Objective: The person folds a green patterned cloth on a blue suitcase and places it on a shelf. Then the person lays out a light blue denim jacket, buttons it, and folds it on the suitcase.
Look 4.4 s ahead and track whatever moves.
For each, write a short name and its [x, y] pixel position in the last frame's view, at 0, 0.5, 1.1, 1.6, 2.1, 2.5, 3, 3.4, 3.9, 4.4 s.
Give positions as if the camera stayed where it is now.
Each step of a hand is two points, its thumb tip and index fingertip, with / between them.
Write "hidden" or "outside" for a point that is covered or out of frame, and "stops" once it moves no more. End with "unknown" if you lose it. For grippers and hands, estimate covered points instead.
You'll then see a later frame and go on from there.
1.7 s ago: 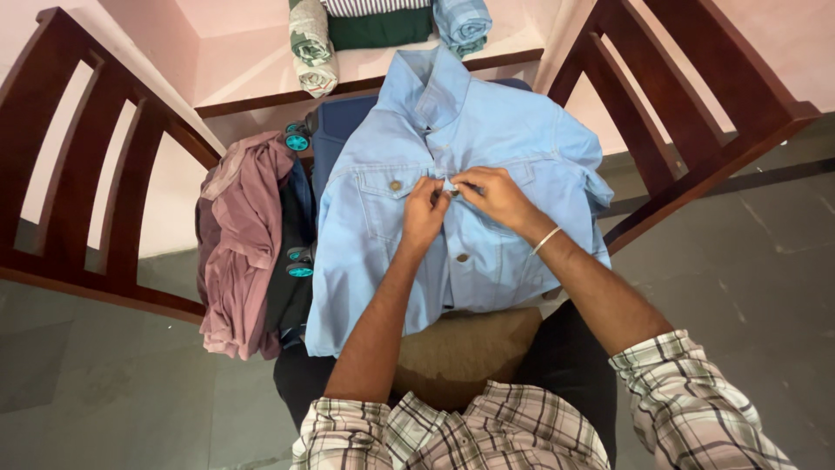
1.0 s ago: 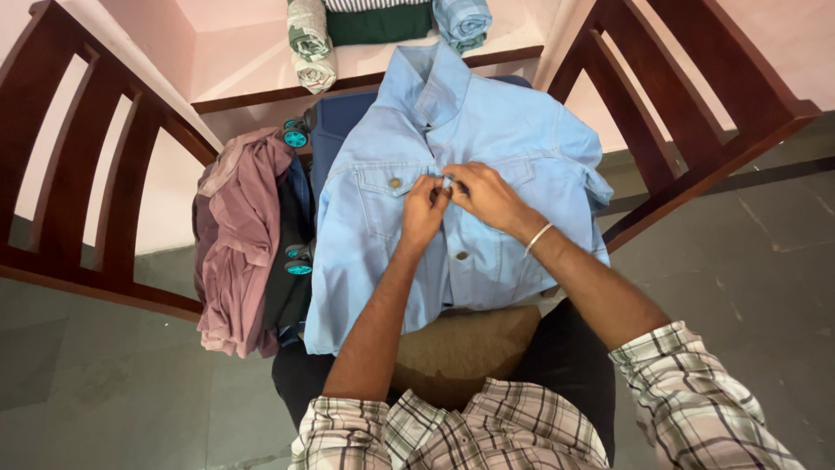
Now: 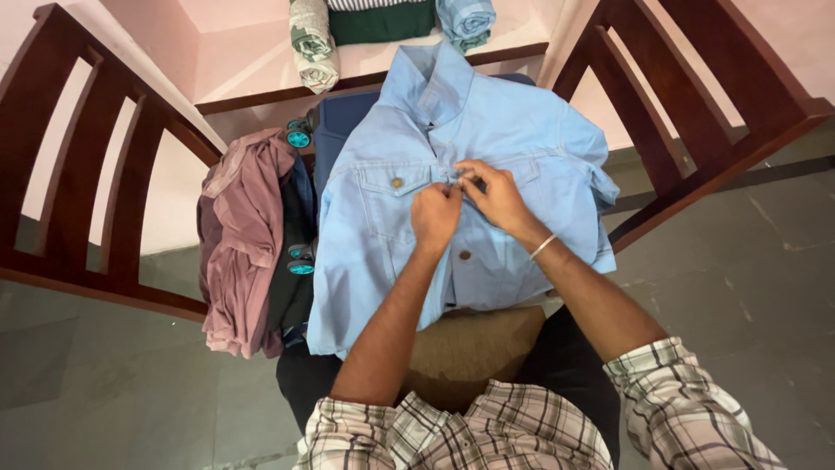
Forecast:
light blue denim jacket: [458, 197] [458, 198] [457, 200] [456, 205] [449, 214] [456, 258] [458, 254] stops
left hand: [458, 186]/[452, 196] [459, 198]/[453, 200] [381, 210]/[367, 203] [328, 269]/[319, 275] [319, 281]/[306, 293] [324, 296]/[306, 295] [424, 197]/[433, 183] [444, 193]/[438, 185] [446, 187]/[444, 180] [453, 190]/[446, 187]
right hand: [463, 185]/[458, 167] [465, 187]/[457, 180] [512, 204]/[517, 188] [567, 222]/[577, 205] [567, 226]/[587, 195] [569, 258]/[586, 235] [449, 190]/[421, 163] [461, 192]/[458, 183] [454, 183]/[452, 176] [457, 178]/[457, 180]

